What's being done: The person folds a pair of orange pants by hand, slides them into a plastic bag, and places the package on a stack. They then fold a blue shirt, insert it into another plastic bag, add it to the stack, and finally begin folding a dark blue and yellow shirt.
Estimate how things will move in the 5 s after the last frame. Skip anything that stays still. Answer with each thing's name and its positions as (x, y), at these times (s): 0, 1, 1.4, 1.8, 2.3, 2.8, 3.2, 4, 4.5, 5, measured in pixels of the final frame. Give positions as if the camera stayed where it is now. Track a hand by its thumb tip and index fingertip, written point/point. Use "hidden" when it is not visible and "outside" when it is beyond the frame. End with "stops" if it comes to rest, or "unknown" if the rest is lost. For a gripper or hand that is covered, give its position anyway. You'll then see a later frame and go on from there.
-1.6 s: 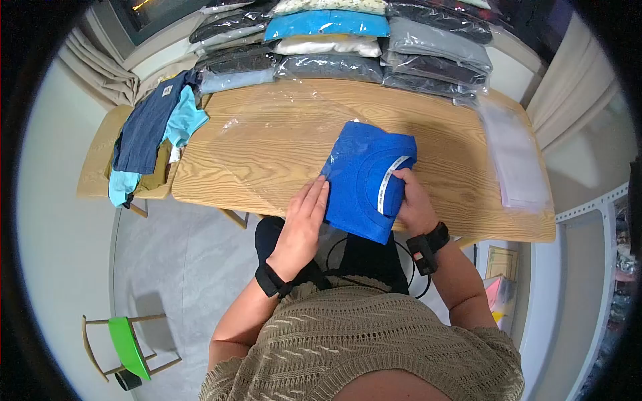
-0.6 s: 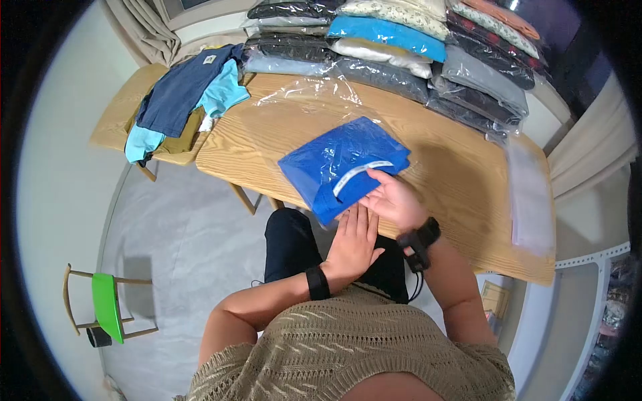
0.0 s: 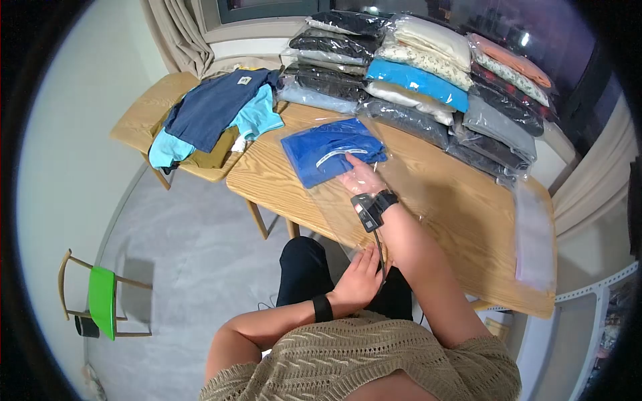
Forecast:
folded royal blue shirt: (331, 150) (333, 155) (332, 154) (329, 148) (324, 161) (333, 164) (385, 193) (387, 195) (382, 206) (378, 203)
clear plastic bag: (351, 185) (343, 191) (341, 191) (332, 191) (329, 204) (336, 205) (376, 231) (387, 219) (391, 198) (388, 199)
left hand: (379, 278)/(385, 258) (320, 237)/(320, 262) (313, 246)/(310, 260) (305, 257)/(299, 267) (236, 233)/(250, 255) (277, 192)/(277, 205) (314, 216)/(313, 226) (322, 228)/(327, 228) (318, 201)/(321, 217) (317, 202)/(319, 219)
right hand: (347, 151)/(335, 151) (349, 163)/(343, 167) (348, 161)/(343, 166) (347, 154)/(343, 157) (407, 243)/(395, 244) (385, 192)/(385, 204) (443, 235)/(438, 243) (440, 245)/(434, 240) (443, 230)/(436, 243) (393, 222)/(399, 205)

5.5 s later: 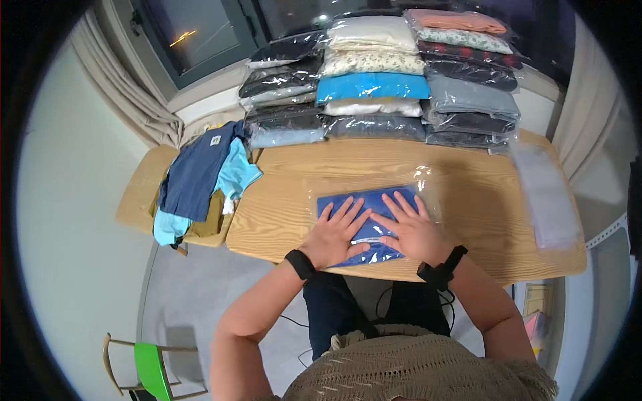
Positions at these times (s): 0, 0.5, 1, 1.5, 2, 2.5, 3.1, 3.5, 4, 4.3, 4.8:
folded royal blue shirt: (368, 225) (368, 225) (368, 225) (372, 224) (373, 224) (380, 227) (382, 233) stops
clear plastic bag: (369, 219) (369, 215) (368, 216) (373, 223) (374, 223) (382, 226) (382, 234) stops
right hand: (384, 239)/(375, 214) (382, 243)/(375, 217) (383, 242)/(375, 216) (421, 252)/(416, 234) (433, 256)/(427, 236) (460, 202)/(451, 202) (435, 195)/(432, 207) (433, 198)/(432, 207) (437, 202)/(434, 210) (436, 202)/(433, 210) (455, 233)/(451, 237)

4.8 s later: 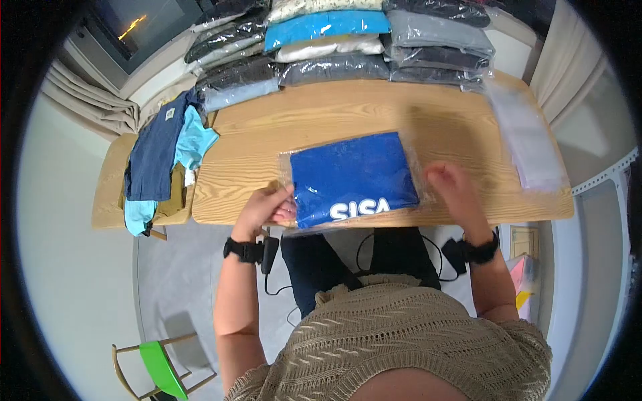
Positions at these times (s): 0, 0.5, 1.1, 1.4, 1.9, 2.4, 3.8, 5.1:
folded royal blue shirt: (353, 180) (351, 190) (340, 188) (366, 132) outside outside stops
clear plastic bag: (353, 181) (351, 190) (338, 191) (360, 138) outside outside stops
navy shirt with yellow collar: (155, 148) (155, 148) (155, 148) (155, 148) (155, 148) (155, 148) (149, 155) (175, 201)
left hand: (291, 186)/(291, 201) (291, 217)/(298, 223) (286, 228)/(292, 236) (264, 199)/(286, 210) (288, 192)/(287, 203) (290, 191)/(287, 187) (169, 192)/(164, 188) (35, 221)/(43, 198)
right hand: (432, 171)/(427, 175) (383, 226)/(359, 229) (362, 193)/(353, 196) (411, 123)/(403, 123) outside outside (465, 179)/(458, 176) (301, 230)/(297, 180)

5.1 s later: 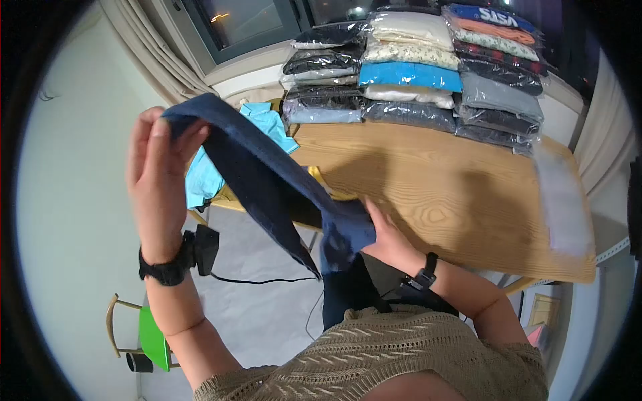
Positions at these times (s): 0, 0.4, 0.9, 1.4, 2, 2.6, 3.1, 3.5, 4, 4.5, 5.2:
navy shirt with yellow collar: (271, 180) (296, 205) (423, 177) (432, 201) (422, 208) (426, 221) (420, 199) (424, 199) (432, 202) (432, 202) (448, 206)
left hand: (153, 125)/(172, 113) (85, 166)/(93, 146) (256, 74)/(257, 77) (351, 181)/(351, 169) (345, 209)/(342, 208) (331, 251)/(331, 234) (325, 200)/(335, 199) (342, 202)/(339, 188) (375, 212)/(376, 197) (352, 216)/(353, 196) (470, 189)/(467, 173)
right hand: (362, 241)/(371, 198) (474, 174)/(469, 158) (534, 134)/(531, 123) (512, 225)/(512, 219) (480, 279)/(482, 269) (503, 264)/(496, 257) (502, 219)/(492, 214) (496, 230)/(505, 210) (517, 212)/(518, 210) (513, 240)/(511, 240) (521, 235)/(511, 243)

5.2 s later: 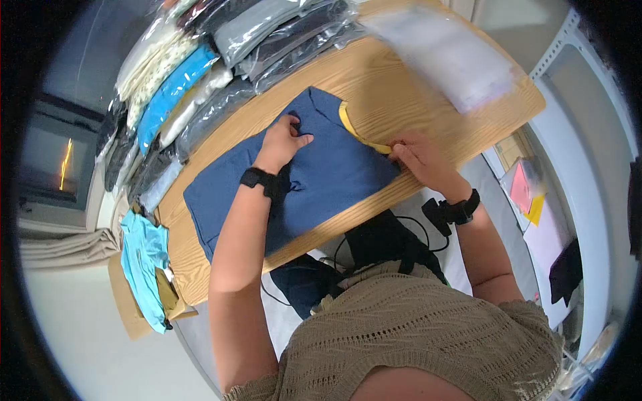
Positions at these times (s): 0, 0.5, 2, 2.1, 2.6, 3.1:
navy shirt with yellow collar: (299, 175) (298, 172) (290, 181) (288, 182) (264, 193) (271, 187)
left hand: (308, 136)/(295, 121) (295, 131)/(285, 120) (276, 186)/(270, 174) (268, 186)/(262, 174) (169, 228)/(166, 222) (189, 198)/(184, 184)
right hand: (397, 147)/(395, 159) (392, 166)/(395, 159) (399, 170)/(403, 160) (401, 168)/(402, 157) (341, 140)/(321, 125) (315, 130)/(310, 128)

